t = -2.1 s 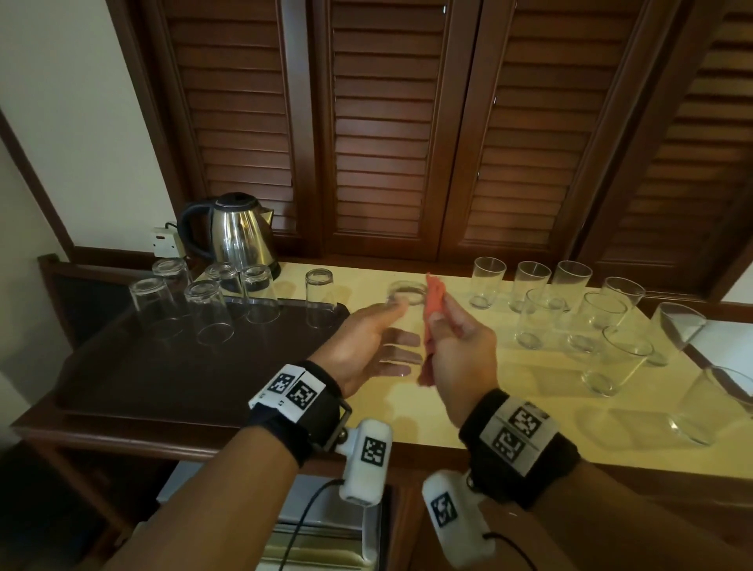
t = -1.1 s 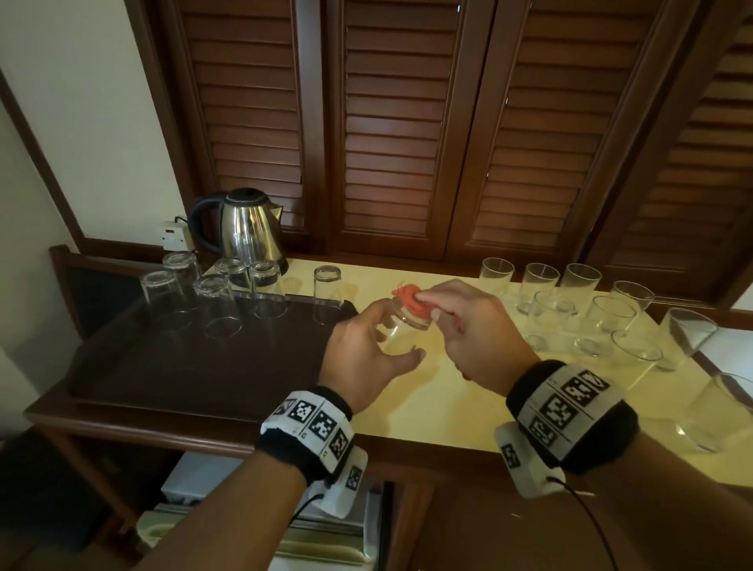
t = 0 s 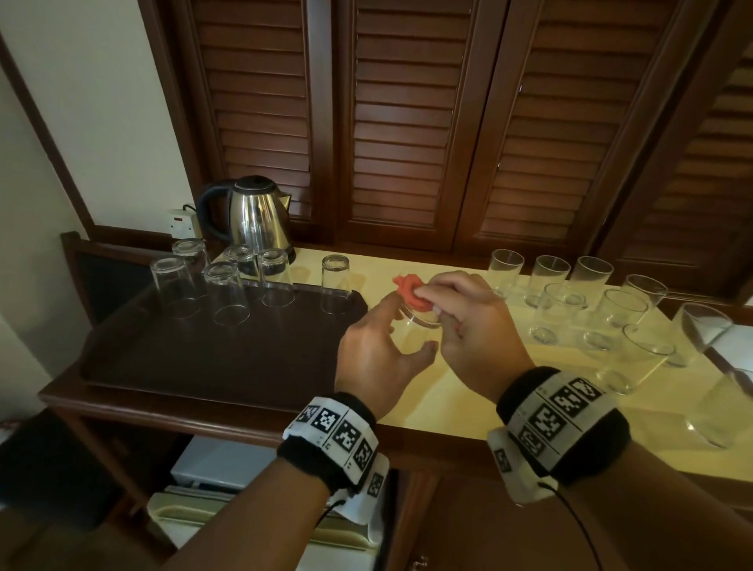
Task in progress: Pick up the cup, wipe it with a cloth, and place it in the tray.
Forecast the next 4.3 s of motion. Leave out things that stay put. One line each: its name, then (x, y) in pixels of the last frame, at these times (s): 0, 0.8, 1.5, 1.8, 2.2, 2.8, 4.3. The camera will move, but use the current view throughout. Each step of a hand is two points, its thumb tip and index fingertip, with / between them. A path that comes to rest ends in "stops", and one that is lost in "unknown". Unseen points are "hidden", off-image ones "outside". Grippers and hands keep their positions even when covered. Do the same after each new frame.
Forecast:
clear drinking glass: (413, 328) (408, 325) (400, 326) (406, 322) (403, 326) (403, 330) (375, 320)
red cloth: (413, 293) (406, 290) (408, 300) (413, 290) (404, 302) (410, 312) (409, 334)
left hand: (433, 341)/(409, 301) (429, 340)/(404, 298) (422, 343)/(398, 302) (430, 341)/(405, 300) (429, 339)/(403, 303) (428, 347)/(399, 304) (368, 286)/(363, 305)
right hand: (445, 317)/(417, 291) (443, 309)/(407, 291) (442, 314)/(408, 300) (447, 301)/(414, 291) (441, 319)/(408, 307) (447, 324)/(413, 313) (407, 340)/(407, 327)

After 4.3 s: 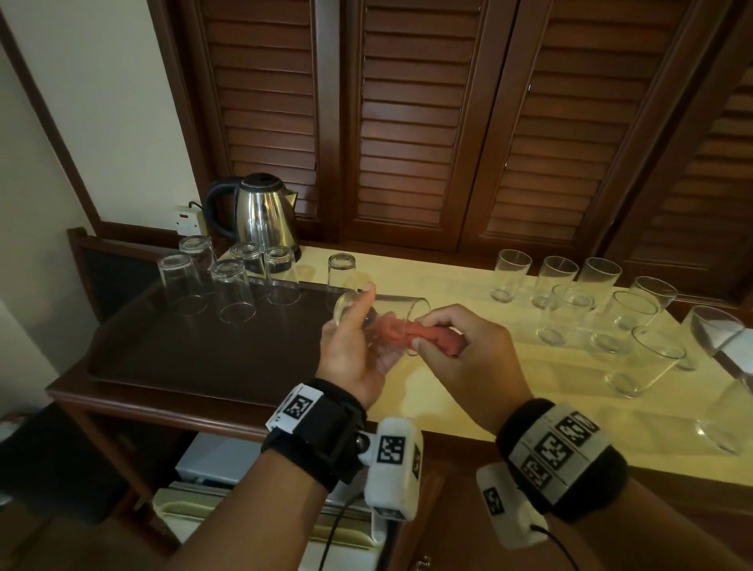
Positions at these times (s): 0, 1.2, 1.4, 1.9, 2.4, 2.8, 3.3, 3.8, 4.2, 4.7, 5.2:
clear drinking glass: (382, 319) (452, 324) (481, 325) (494, 334) (495, 322) (476, 309) (456, 303) (437, 295) (423, 299) (423, 309) (428, 309)
red cloth: (418, 334) (467, 351) (496, 343) (514, 359) (509, 350) (488, 336) (468, 319) (443, 321) (420, 312) (427, 335) (436, 327)
left hand: (376, 286)/(370, 304) (453, 294)/(424, 289) (481, 300)/(451, 290) (496, 304)/(460, 301) (500, 300)/(467, 291) (479, 287)/(452, 280) (463, 283)/(431, 273) (436, 276)/(409, 264) (420, 274)/(398, 270) (419, 282)/(397, 283) (436, 284)/(407, 275)
right hand: (416, 340)/(416, 327) (467, 369)/(429, 315) (487, 384)/(466, 321) (516, 378)/(477, 330) (505, 375)/(470, 328) (482, 363)/(451, 308) (454, 355)/(436, 309) (444, 344)/(406, 295) (436, 343)/(394, 296) (429, 358)/(391, 304) (421, 365)/(400, 305)

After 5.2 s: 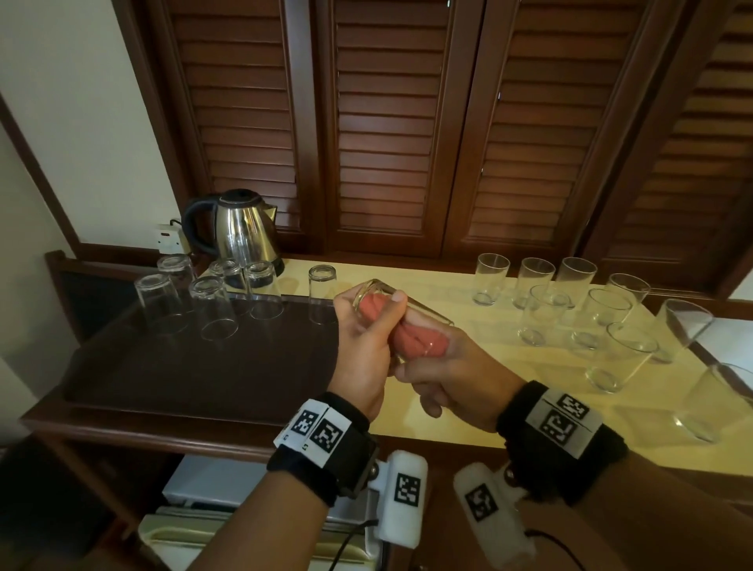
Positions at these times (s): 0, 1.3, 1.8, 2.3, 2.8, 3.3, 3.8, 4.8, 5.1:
clear drinking glass: (402, 317) (396, 316) (393, 312) (399, 305) (389, 309) (391, 313) (391, 318) (391, 324) (387, 333)
red cloth: (408, 334) (383, 319) (400, 335) (403, 318) (389, 327) (394, 335) (396, 332) (391, 345) (399, 365)
left hand: (408, 292)/(380, 284) (396, 290)/(371, 284) (388, 290)/(372, 284) (400, 282)/(383, 276) (384, 283)/(366, 280) (387, 290)/(370, 289) (393, 292)/(373, 289) (384, 302)/(364, 299) (379, 304)/(362, 310)
right hand: (396, 373)/(372, 315) (405, 360)/(362, 309) (392, 371)/(360, 316) (389, 357)/(373, 313) (401, 351)/(350, 307) (389, 363)/(355, 320) (383, 369)/(361, 323) (399, 372)/(358, 325) (403, 372)/(353, 331)

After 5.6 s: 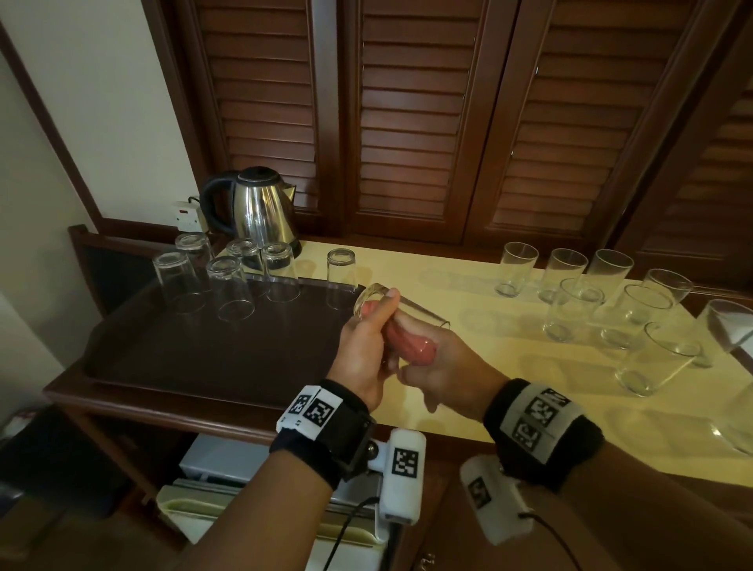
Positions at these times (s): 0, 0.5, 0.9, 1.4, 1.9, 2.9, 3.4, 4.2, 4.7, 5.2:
clear drinking glass: (401, 319) hidden hidden hidden hidden hidden hidden (269, 295) stops
red cloth: (407, 340) hidden hidden hidden hidden hidden hidden (501, 298) (434, 301) (478, 280)
clear drinking glass: (654, 359) (654, 359) (654, 359) (654, 359) (654, 359) (654, 359) (587, 351) (455, 334) (404, 324) (441, 317)

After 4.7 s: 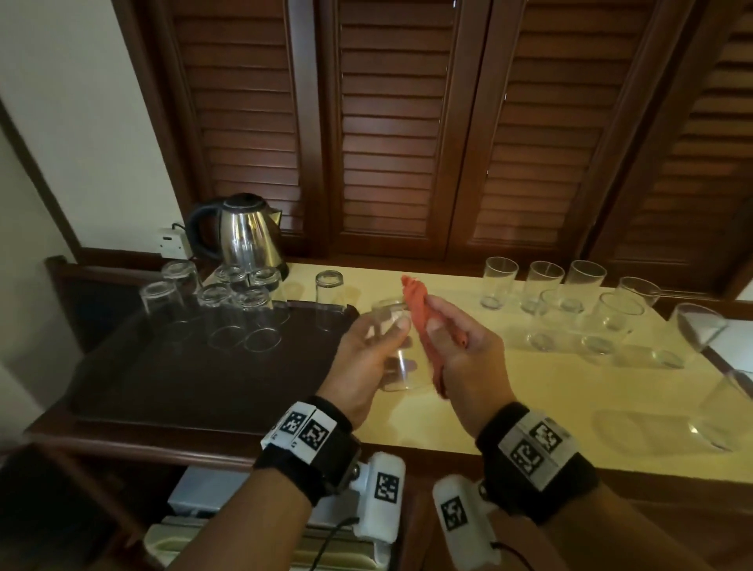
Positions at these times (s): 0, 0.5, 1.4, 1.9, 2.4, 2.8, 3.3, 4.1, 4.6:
red cloth: (422, 320) (462, 298) (451, 321) (449, 312) (451, 304) (454, 299) (458, 317) (468, 329) (454, 323)
clear drinking glass: (394, 344) (430, 335) (418, 312) (412, 306) (415, 306) (425, 325) (428, 329) (436, 330) (427, 328)
left hand: (401, 312)/(405, 315) (432, 307)/(433, 308) (429, 278)/(436, 296) (427, 274)/(438, 292) (432, 278)/(437, 293) (415, 288)/(430, 304) (429, 287)/(440, 308) (440, 300)/(447, 318) (430, 288)/(446, 308)
right hand: (431, 321)/(427, 294) (458, 312)/(460, 275) (458, 332)/(465, 292) (455, 323)/(458, 282) (457, 315)/(458, 270) (454, 310)/(457, 271) (460, 323)/(465, 286) (473, 332)/(479, 295) (457, 336)/(461, 294)

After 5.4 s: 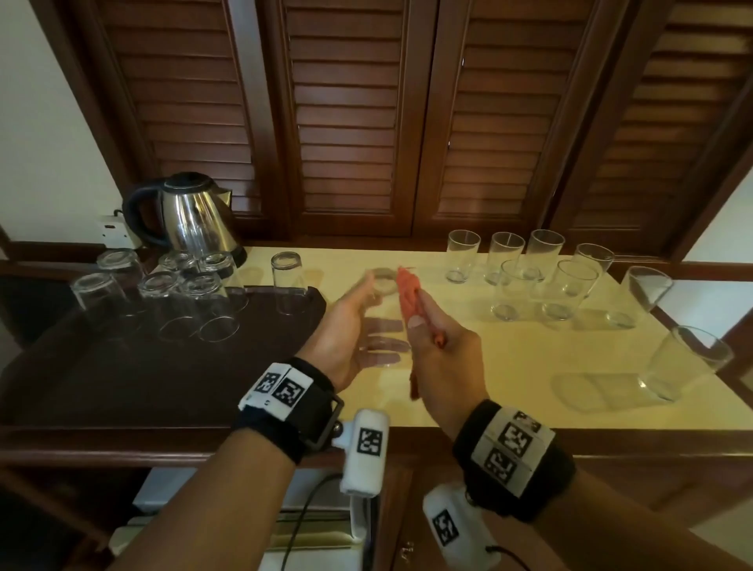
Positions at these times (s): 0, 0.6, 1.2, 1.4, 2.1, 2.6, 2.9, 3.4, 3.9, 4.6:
red cloth: (409, 305) (428, 277) (421, 274) (427, 269) (405, 285) (395, 287) (403, 289) (386, 283) (392, 278) (412, 257)
clear drinking glass: (385, 316) (397, 308) (388, 298) (396, 309) (376, 291) (367, 288) (375, 287) (361, 290) (364, 287) (386, 300)
left hand: (379, 275)/(397, 295) (395, 279)/(401, 287) (393, 268)/(402, 281) (402, 278)/(404, 286) (376, 256)/(393, 276) (371, 255)/(386, 275) (378, 255)/(389, 275) (366, 254)/(384, 270) (370, 256)/(385, 270) (380, 263)/(390, 271)
right hand: (416, 313)/(417, 274) (425, 289)/(427, 254) (420, 286)/(422, 251) (426, 285)/(425, 249) (411, 296)/(414, 256) (404, 297)/(403, 260) (413, 295)/(410, 257) (402, 298)/(400, 255) (402, 292)/(400, 252) (414, 272)/(412, 240)

